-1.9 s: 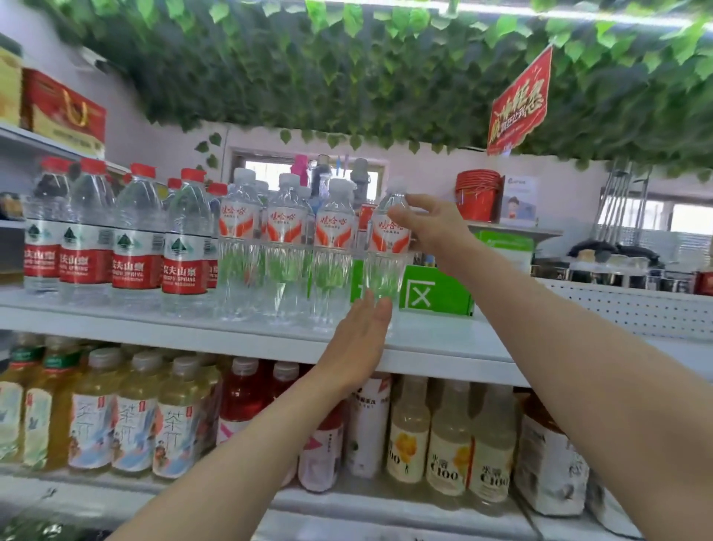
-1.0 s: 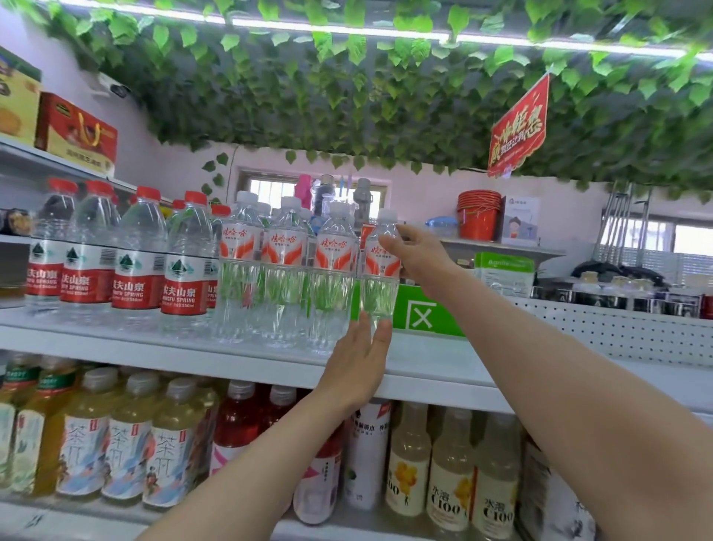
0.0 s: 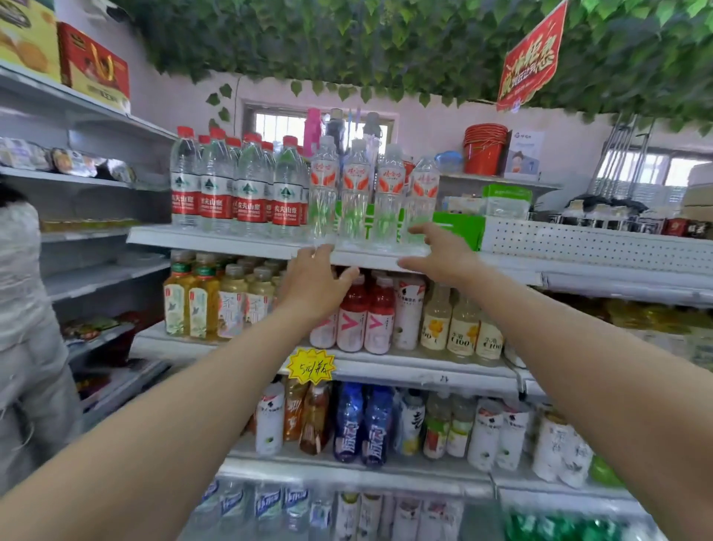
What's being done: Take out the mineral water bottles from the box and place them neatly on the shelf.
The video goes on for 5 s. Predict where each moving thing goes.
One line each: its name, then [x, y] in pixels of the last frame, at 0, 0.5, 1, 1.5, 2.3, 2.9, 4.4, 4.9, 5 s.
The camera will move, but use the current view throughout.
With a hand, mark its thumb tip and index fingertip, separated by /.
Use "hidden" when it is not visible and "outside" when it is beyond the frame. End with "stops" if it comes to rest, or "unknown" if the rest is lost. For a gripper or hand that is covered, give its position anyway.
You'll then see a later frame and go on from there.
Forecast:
clear water bottle with red and white label: hidden outside outside outside outside [328, 520] [458, 202] [447, 205] [447, 205]
left hand: [355, 265]/[329, 244] [306, 480]/[290, 447] outside outside outside [291, 523]/[294, 506] [469, 213]/[449, 213] [461, 213]/[435, 216] [461, 213]/[436, 216]
right hand: [396, 261]/[411, 230] [351, 467]/[363, 425] outside outside outside [329, 481]/[343, 460] [456, 180]/[457, 172] [446, 181]/[450, 171] [446, 181]/[451, 171]

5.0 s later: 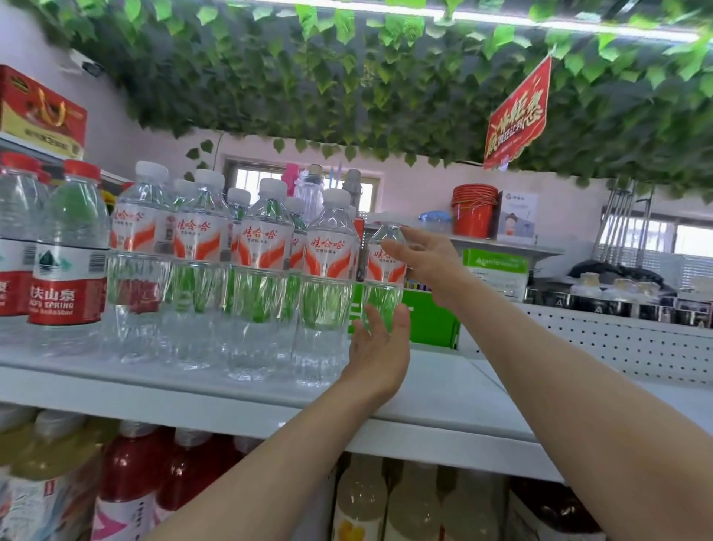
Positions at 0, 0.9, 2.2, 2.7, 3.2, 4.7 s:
clear water bottle with red and white label: [382, 286] [365, 291] stops
left hand: [404, 303]/[370, 301] [248, 279]/[278, 280] unknown
right hand: [381, 245]/[396, 230] [341, 251]/[382, 232] outside outside outside [235, 532]/[350, 419]

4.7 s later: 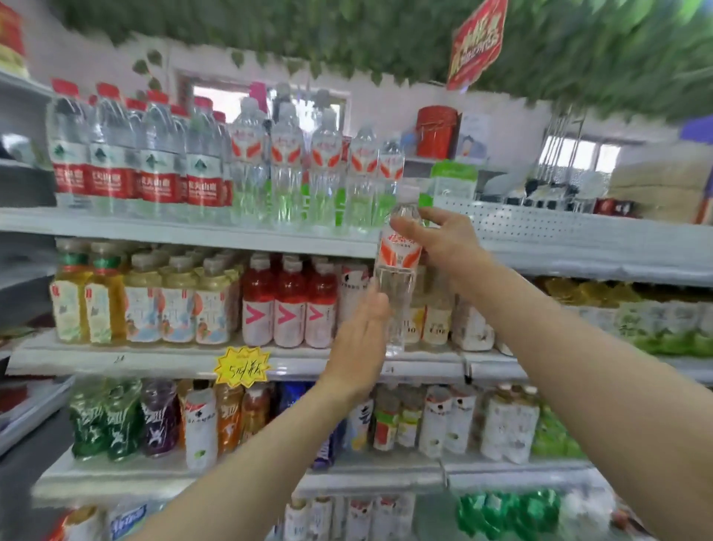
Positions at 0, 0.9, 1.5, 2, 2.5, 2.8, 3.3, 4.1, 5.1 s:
clear water bottle with red and white label: [397, 271] [405, 181] [402, 180] stops
left hand: [383, 288]/[390, 270] [414, 186]/[393, 181] [412, 193]/[394, 186] [352, 184]/[330, 183] [254, 292]/[228, 274] [218, 420]/[195, 399] outside outside outside
right hand: [390, 225]/[406, 213] [402, 143]/[406, 139] [398, 141]/[407, 136] [385, 148]/[404, 137] [302, 282]/[319, 240] [267, 415]/[284, 370] outside outside outside

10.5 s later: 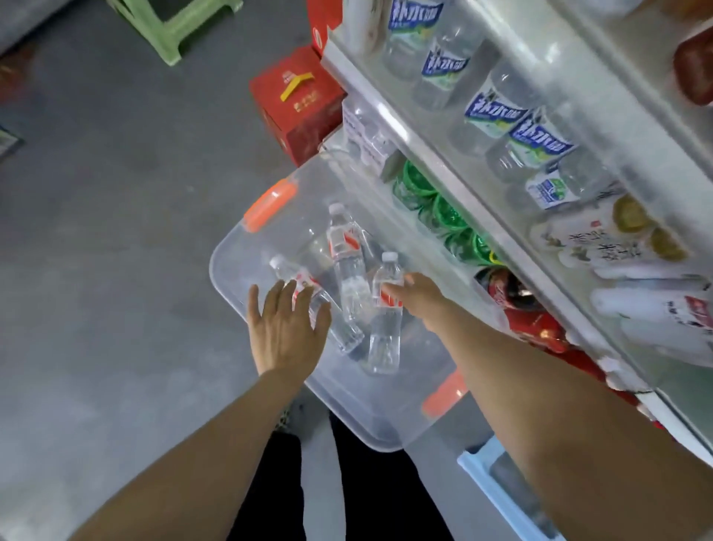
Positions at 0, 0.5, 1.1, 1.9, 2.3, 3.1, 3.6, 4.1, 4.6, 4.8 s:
clear water bottle with red and white label: [387, 312] [386, 313] [393, 331] hidden hidden hidden hidden hidden hidden hidden
right hand: [384, 286]/[390, 288] [381, 277]/[388, 280] [390, 308]/[406, 296] unknown

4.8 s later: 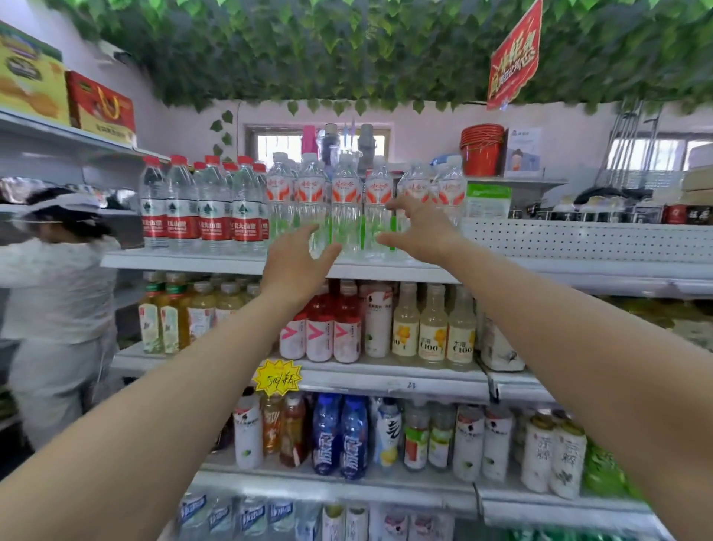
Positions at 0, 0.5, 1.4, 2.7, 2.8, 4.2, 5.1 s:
clear water bottle with red and white label: outside outside outside outside outside outside [418, 337]
left hand: [338, 240]/[315, 222] [261, 420]/[241, 393] outside outside outside outside [383, 332]/[392, 334]
right hand: [376, 237]/[388, 207] [298, 410]/[305, 369] outside outside outside outside [409, 290]/[413, 278]

